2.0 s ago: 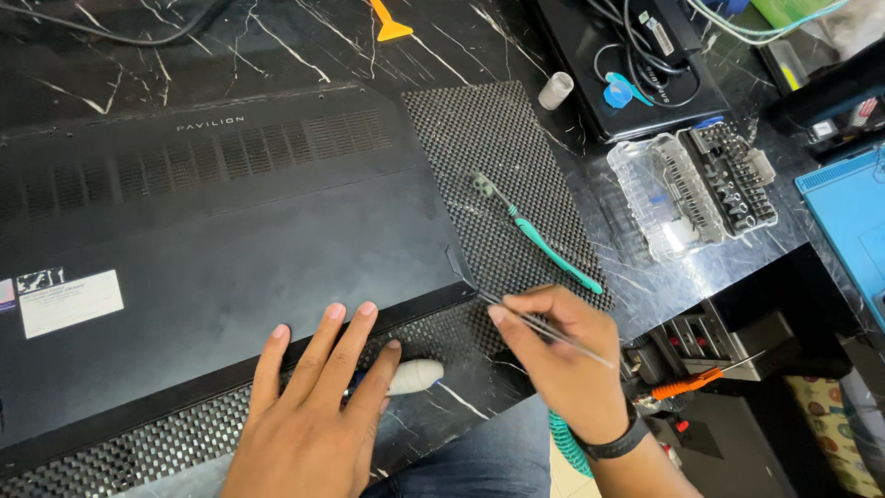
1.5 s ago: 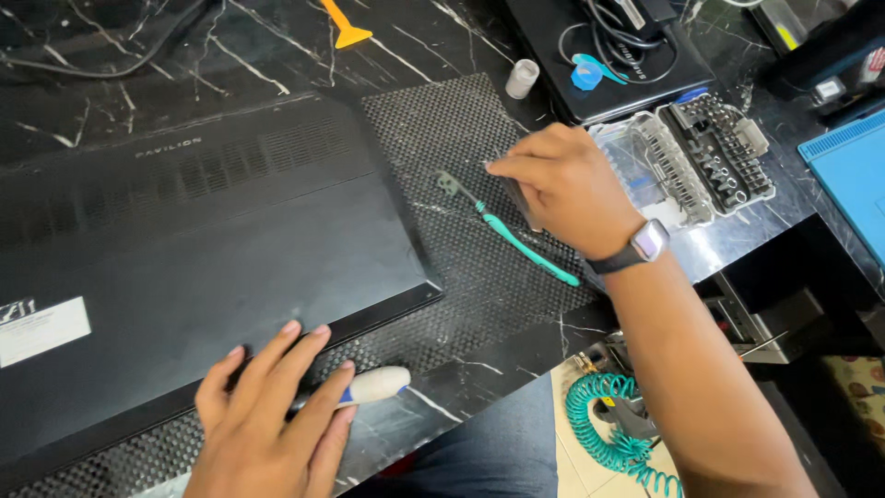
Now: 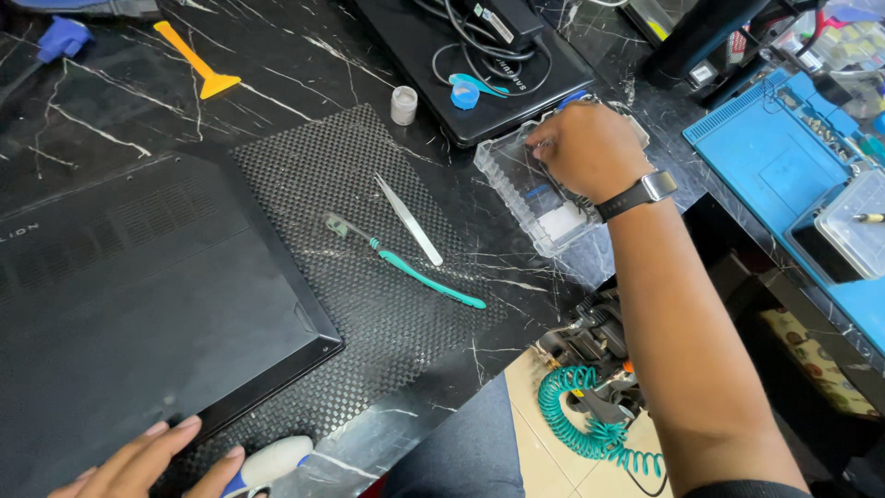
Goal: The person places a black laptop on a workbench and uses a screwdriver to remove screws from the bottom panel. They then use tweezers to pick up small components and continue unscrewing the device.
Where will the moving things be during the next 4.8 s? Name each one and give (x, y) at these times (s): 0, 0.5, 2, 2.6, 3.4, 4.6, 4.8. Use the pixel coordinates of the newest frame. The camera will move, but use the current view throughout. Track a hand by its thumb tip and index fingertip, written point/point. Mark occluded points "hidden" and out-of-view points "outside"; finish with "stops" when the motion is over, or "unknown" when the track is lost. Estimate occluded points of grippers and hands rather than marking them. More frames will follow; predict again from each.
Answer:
white and blue screwdriver: (246, 479) (250, 471) outside outside (329, 419) stops
left hand: outside/(245, 438) (254, 488)/(240, 457) outside outside (319, 444)/(288, 444) (288, 439)/(288, 455) (265, 417)/(273, 420)
right hand: (548, 148)/(531, 149) (535, 142)/(529, 141) (313, 362)/(295, 343) (320, 371)/(315, 362) (328, 370)/(332, 353) (340, 450)/(326, 391) outside

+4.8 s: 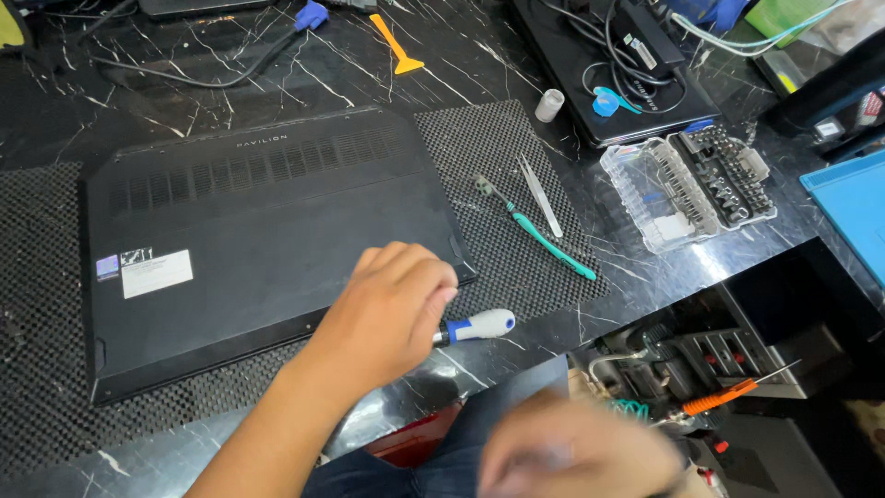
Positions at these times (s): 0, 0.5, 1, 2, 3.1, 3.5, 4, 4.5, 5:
left hand: (444, 293)/(445, 299) (424, 272)/(427, 280) (425, 281)/(427, 285) (462, 285)/(466, 291) (434, 271)/(433, 270) (426, 279)/(433, 272) (422, 279)/(430, 272) (423, 280)/(432, 275) (412, 274)/(425, 268)
right hand: (486, 460)/(483, 464) (418, 476)/(424, 479) outside (478, 296)/(475, 294) (465, 276)/(473, 271) (471, 271)/(472, 266) (470, 273)/(469, 263) (467, 278)/(465, 265) (469, 354)/(462, 326)

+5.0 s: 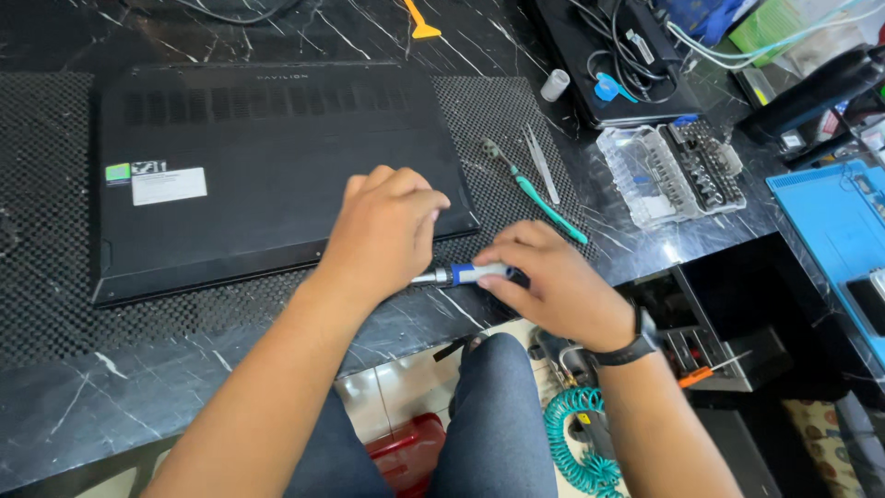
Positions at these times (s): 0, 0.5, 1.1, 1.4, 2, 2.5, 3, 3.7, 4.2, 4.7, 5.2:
white and blue screwdriver: (465, 274) (527, 256) (525, 255) (523, 255) (523, 255) (515, 254) (509, 249) (508, 252) (504, 238) (502, 243) (504, 245)
left hand: (428, 214)/(440, 211) (427, 215)/(439, 215) (427, 219)/(438, 218) (427, 220)/(438, 218) (462, 229)/(466, 225) (461, 235)/(467, 215) (487, 251)/(491, 229) (497, 255)/(508, 227) (501, 254)/(511, 193) (500, 254)/(514, 190) (496, 256)/(503, 221)
right hand: (479, 289)/(473, 265) (529, 271)/(541, 249) (528, 265)/(539, 252) (527, 265)/(537, 252) (526, 265)/(536, 250) (517, 264)/(522, 248) (495, 284)/(511, 232) (522, 288)/(508, 250) (513, 266)/(519, 228) (511, 275)/(519, 237) (511, 264)/(519, 247)

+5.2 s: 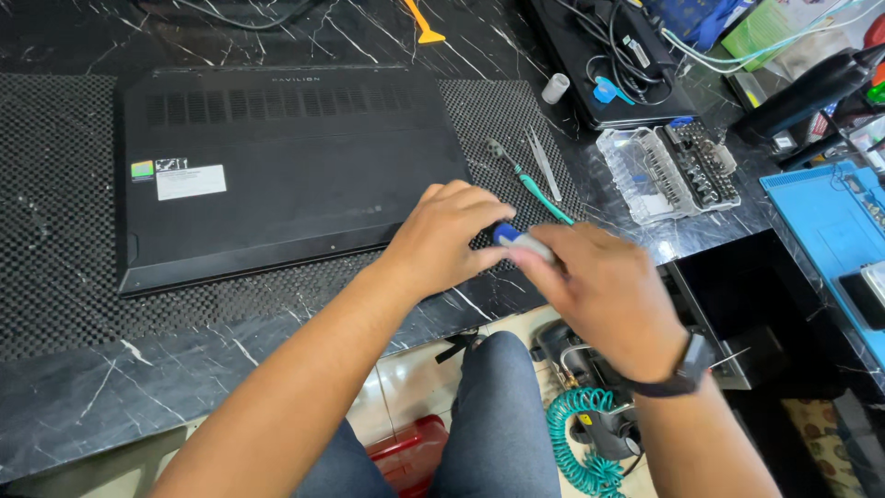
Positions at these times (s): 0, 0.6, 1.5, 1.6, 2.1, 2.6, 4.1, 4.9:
white and blue screwdriver: (514, 239) (514, 238) (521, 249) (519, 245) (514, 242) (519, 239) (606, 220) (501, 247)
left hand: (505, 253)/(512, 218) (498, 246)/(509, 223) (492, 239)/(510, 222) (498, 247)/(511, 222) (503, 251)/(511, 219) (504, 254)/(505, 220) (482, 238)/(478, 212) (468, 264)/(484, 233)
right hand: (522, 257)/(529, 241) (514, 267)/(528, 233) (526, 276)/(529, 234) (523, 269)/(531, 238) (511, 267)/(542, 249) (518, 252)/(565, 261) (656, 213)/(637, 229) (663, 141)/(655, 140)

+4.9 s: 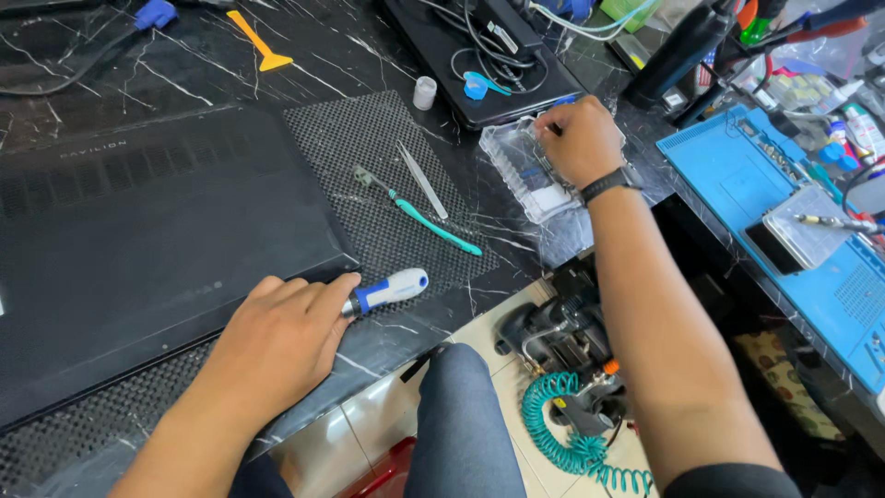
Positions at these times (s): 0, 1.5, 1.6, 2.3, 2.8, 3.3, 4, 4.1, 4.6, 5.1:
white and blue screwdriver: (376, 293) (351, 312) stops
left hand: (342, 321)/(353, 283) outside/(128, 485) outside outside outside outside outside outside outside outside
right hand: (544, 130)/(536, 131) outside outside outside outside outside outside outside outside outside

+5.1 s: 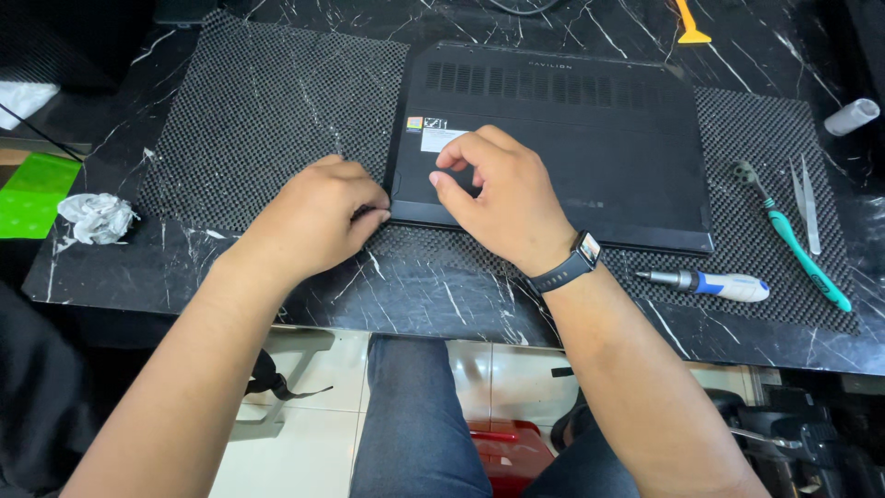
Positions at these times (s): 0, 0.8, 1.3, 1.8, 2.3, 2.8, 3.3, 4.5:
white and blue screwdriver: (707, 284) (707, 284) (707, 284) (707, 284) (707, 284) (707, 284) (690, 309) (355, 258)
left hand: (379, 215)/(385, 210) (383, 218)/(379, 215) (387, 217)/(382, 223) (386, 212)/(381, 218) (382, 212)/(380, 214) (381, 219)/(383, 220) (427, 340)/(434, 326) (364, 269)/(349, 250)
right hand: (440, 177)/(442, 167) (431, 195)/(432, 183) (433, 194)/(432, 182) (432, 195)/(432, 183) (427, 208)/(427, 199) (671, 256)/(678, 237) (678, 331)/(678, 296) (454, 167)/(451, 157)

